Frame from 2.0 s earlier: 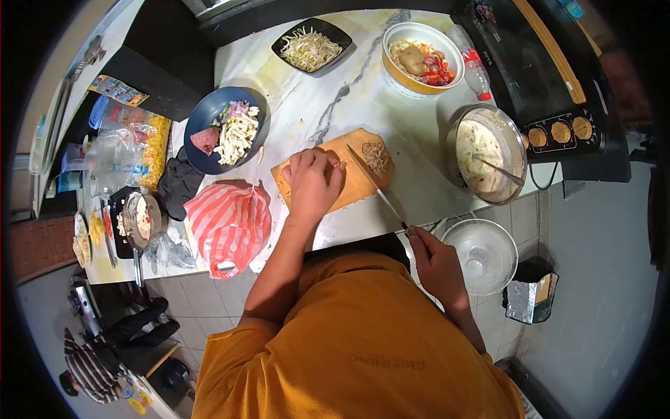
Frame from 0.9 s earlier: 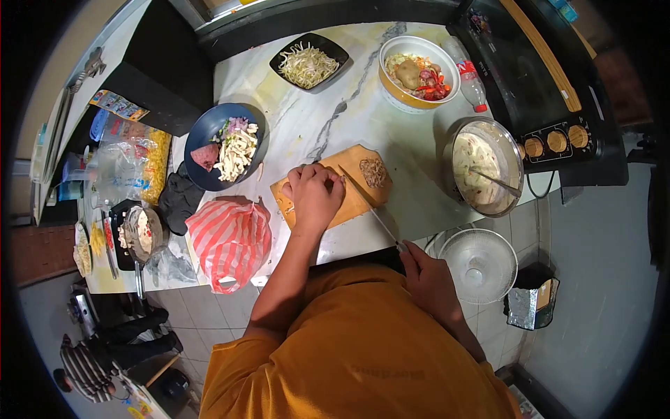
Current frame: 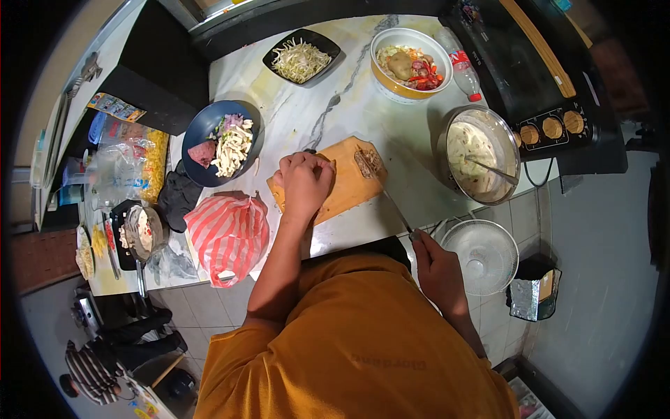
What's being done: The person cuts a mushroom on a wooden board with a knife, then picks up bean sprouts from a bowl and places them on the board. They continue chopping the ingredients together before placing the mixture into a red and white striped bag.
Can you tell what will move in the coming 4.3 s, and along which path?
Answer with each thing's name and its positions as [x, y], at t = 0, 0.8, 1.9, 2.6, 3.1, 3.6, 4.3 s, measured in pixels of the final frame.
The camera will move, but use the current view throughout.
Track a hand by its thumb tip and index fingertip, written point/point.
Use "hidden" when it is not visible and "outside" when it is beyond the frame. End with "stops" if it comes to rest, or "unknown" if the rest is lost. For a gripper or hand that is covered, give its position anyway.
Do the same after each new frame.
long kitchen knife: [387, 194] [388, 199] [364, 194] [371, 193] stops
left hand: [331, 167]/[323, 168] [300, 90]/[296, 93] [284, 209]/[279, 203] [284, 205]/[281, 198] [288, 201]/[284, 192] [299, 216]/[295, 211] [296, 201]/[292, 198]
right hand: [417, 243]/[418, 232] [414, 246]/[414, 238] [398, 232]/[398, 221] [403, 233]/[403, 222] [405, 233]/[405, 223] [405, 236]/[405, 225] [409, 239]/[408, 228]

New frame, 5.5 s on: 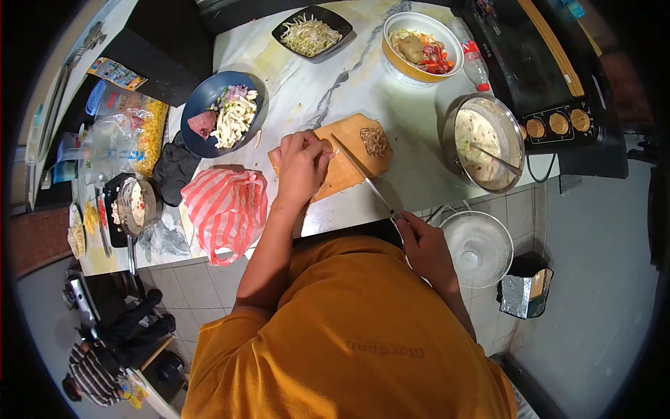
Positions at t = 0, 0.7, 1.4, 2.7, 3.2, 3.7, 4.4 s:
long kitchen knife: [370, 182] [369, 180] [365, 177] [376, 169] [374, 167] [377, 170] [380, 171]
small bunch of bean sprouts: hidden hidden hidden [300, 160] [291, 167] [286, 172] [295, 171]
left hand: [330, 157]/[327, 152] [329, 157]/[328, 150] [329, 157]/[328, 151] [295, 163]/[294, 156] [284, 172]/[283, 163] [280, 180]/[276, 170] [295, 179]/[292, 164]

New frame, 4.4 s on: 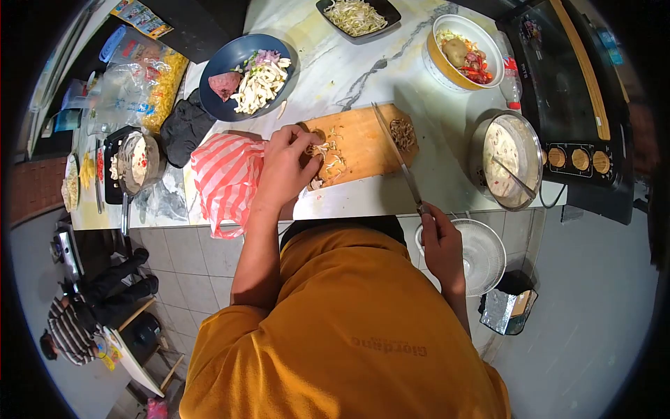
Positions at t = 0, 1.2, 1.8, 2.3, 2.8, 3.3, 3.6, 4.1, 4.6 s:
long kitchen knife: [404, 167] [399, 167] [410, 167] [408, 170] [390, 174] [389, 173] [389, 174] [392, 171] [414, 174]
small bunch of bean sprouts: [318, 150] [322, 148] [360, 133] [359, 136] [358, 139] [357, 137] [357, 137] [354, 139] [351, 6]
left hand: [316, 159]/[316, 142] [316, 158]/[315, 150] [359, 138]/[358, 132] [351, 141]/[349, 136] [356, 142]/[353, 136] [355, 141]/[352, 136] [356, 142]/[352, 136] [352, 142]/[350, 136] [357, 8]/[350, 7]
right hand: [424, 216]/[422, 207] [422, 217]/[420, 208] [430, 221]/[428, 210] [429, 224]/[426, 213] [416, 223]/[415, 214] [418, 221]/[417, 212] [418, 221]/[417, 212] [417, 223]/[418, 213] [434, 228]/[435, 218]

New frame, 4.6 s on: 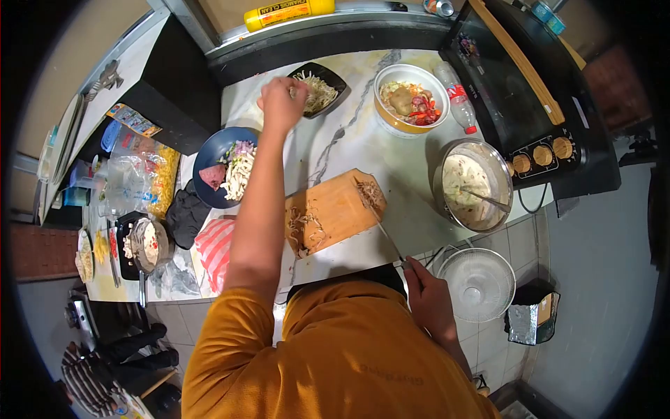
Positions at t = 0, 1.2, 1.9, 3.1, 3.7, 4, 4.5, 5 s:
long kitchen knife: [381, 227] [364, 220] [367, 226] [390, 222] [390, 220] [387, 225] [369, 231] [368, 232]
small bunch of bean sprouts: hidden [300, 224] [298, 238] hidden hidden [335, 200] [334, 206] [333, 206]
left hand: [306, 89]/[301, 89] [297, 233]/[292, 225] [297, 238]/[291, 238] [339, 207]/[343, 192] [336, 197]/[337, 193] [332, 204]/[336, 195] [336, 208]/[332, 205] [335, 208]/[331, 207]
right hand: [408, 270]/[409, 261] [398, 258]/[397, 247] [399, 264]/[398, 253] [415, 264]/[415, 254] [415, 263]/[416, 253] [411, 265]/[412, 256] [396, 271]/[397, 264] [396, 272]/[397, 265]

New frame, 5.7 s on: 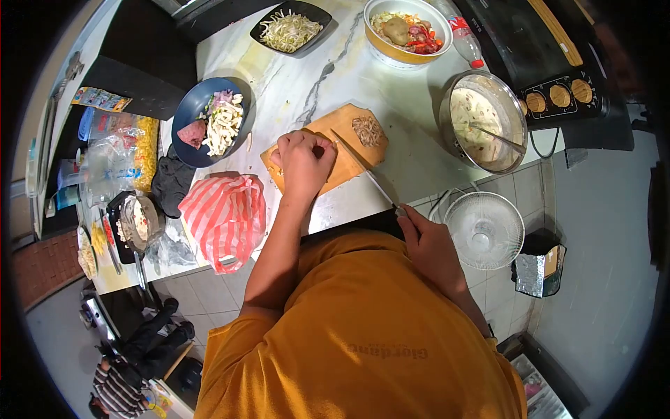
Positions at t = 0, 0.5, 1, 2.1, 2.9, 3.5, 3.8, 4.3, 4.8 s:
long kitchen knife: [368, 174] [389, 169] [391, 164] [358, 160] [375, 168] [370, 167] [373, 167] [388, 164] [388, 165]
small bunch of bean sprouts: [328, 148] [295, 81] [266, 25] hidden hidden hidden hidden hidden hidden
small bunch of bean sprouts: hidden hidden hidden [288, 161] [334, 134] [334, 135] [335, 137] [285, 20] hidden
left hand: [329, 148]/[325, 148] [302, 105]/[298, 106] [267, 27]/[263, 30] [286, 167]/[281, 167] [335, 144]/[331, 142] [334, 144]/[331, 142] [334, 144]/[330, 142] [289, 28]/[283, 32] [280, 119]/[278, 112]
right hand: [402, 219]/[403, 210] [418, 217]/[419, 204] [422, 217]/[423, 204] [397, 202]/[397, 191] [412, 211]/[412, 201] [410, 211]/[411, 201] [405, 210]/[408, 198] [423, 215]/[424, 202] [423, 210]/[422, 200]

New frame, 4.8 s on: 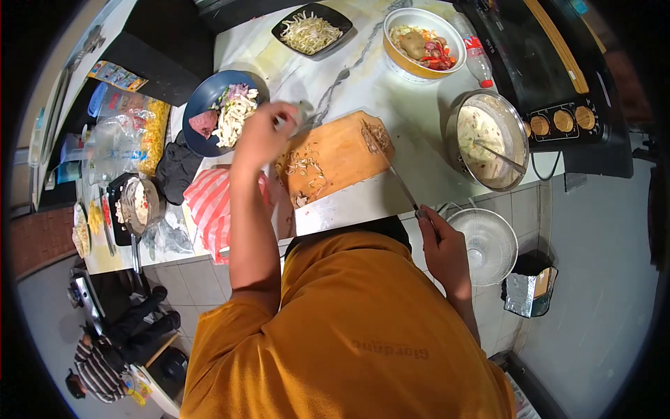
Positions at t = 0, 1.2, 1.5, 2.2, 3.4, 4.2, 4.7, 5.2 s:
long kitchen knife: [394, 173] [377, 171] [379, 172] [401, 170] [389, 173] [373, 178] stops
small bunch of bean sprouts: hidden [299, 161] [295, 159] hidden [335, 149] stops
left hand: [293, 118]/[291, 111] [294, 160]/[296, 157] [291, 159]/[295, 154] [344, 151]/[344, 147] [336, 154]/[334, 141] [336, 151]/[333, 147] stops
right hand: [423, 220]/[423, 209] [410, 214]/[410, 203] [410, 215]/[411, 203] [427, 219]/[428, 207] [418, 220]/[417, 208] [406, 226]/[406, 216] [404, 225]/[405, 216] [398, 225]/[402, 211]

